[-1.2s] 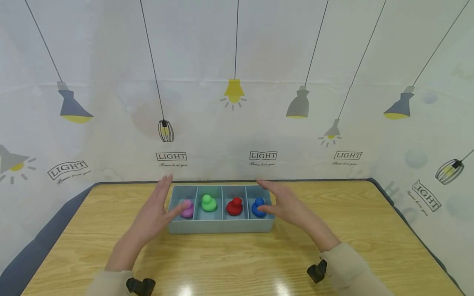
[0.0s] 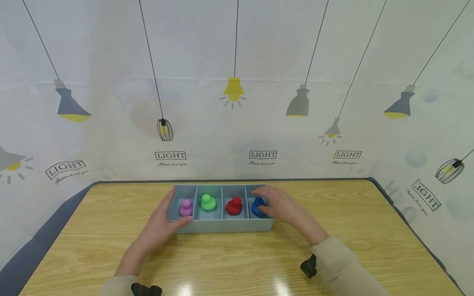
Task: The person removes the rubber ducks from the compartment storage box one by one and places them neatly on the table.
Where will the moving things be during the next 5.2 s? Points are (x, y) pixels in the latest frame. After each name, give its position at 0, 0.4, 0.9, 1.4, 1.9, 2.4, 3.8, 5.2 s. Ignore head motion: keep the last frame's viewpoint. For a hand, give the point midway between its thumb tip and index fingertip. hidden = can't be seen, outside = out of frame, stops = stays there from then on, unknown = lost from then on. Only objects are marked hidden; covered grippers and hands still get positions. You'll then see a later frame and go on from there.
blue rubber duck: (258, 207) (258, 207) (258, 207) (257, 208) (256, 209) (256, 208) (281, 195) (283, 211)
right hand: (254, 199) (255, 199) (254, 198) (257, 198) (255, 201) (254, 201) (279, 189) (280, 203)

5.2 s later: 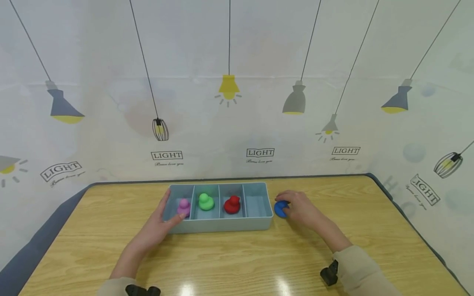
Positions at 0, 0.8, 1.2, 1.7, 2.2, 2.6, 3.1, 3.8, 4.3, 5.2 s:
right hand: (278, 201) (278, 201) (280, 201) (279, 200) (280, 203) (278, 202) (279, 203) (270, 184) (239, 188) (229, 197)

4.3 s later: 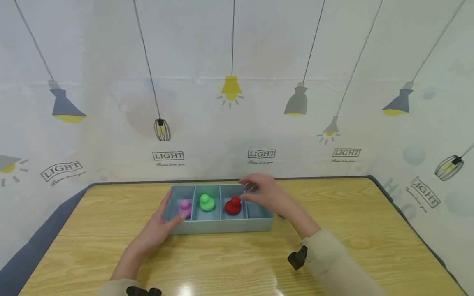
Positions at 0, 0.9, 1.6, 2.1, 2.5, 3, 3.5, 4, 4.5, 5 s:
red rubber duck: (233, 206) (233, 206) (233, 206) (233, 207) (232, 209) (230, 206) (230, 196) (239, 190) (252, 188) (276, 189)
right hand: (241, 189) (230, 198) (231, 200) (233, 201) (234, 202) (230, 201) (231, 196) (237, 189) (249, 187) (271, 189)

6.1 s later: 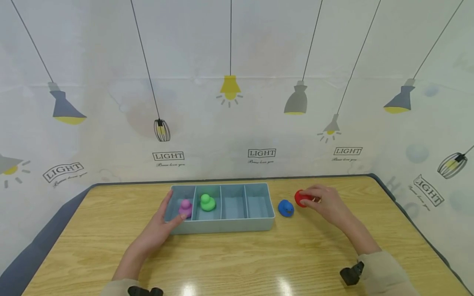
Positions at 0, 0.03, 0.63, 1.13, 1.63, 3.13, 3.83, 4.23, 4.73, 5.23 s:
right hand: (298, 197) (298, 197) (301, 201) (301, 202) (301, 202) (218, 189) (203, 200) (204, 202) (206, 203) (210, 203)

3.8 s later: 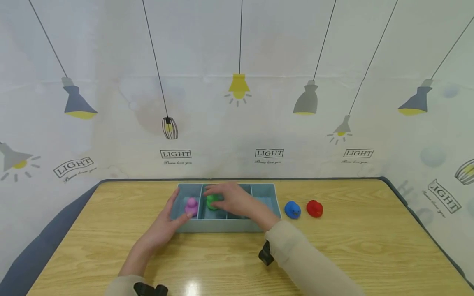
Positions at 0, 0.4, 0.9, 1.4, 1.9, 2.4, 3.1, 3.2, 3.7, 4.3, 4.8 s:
green rubber duck: (213, 202) (213, 202) (213, 203) (214, 206) (213, 209) (213, 201) (216, 196) (216, 196) (222, 191) (239, 183) (257, 180)
right hand: (209, 199) (210, 201) (212, 202) (216, 202) (214, 203) (213, 196) (215, 193) (216, 193) (222, 186) (238, 180) (253, 177)

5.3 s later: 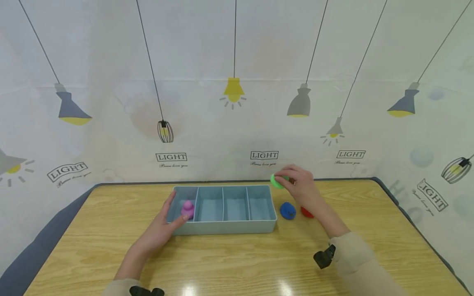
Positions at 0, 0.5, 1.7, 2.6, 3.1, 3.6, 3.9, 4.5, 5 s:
green rubber duck: (278, 180) (300, 180) (329, 202) (331, 207) stops
right hand: (274, 177) (295, 178) (322, 198) (324, 203) (323, 204) (327, 190) (317, 182) (278, 173) (239, 180)

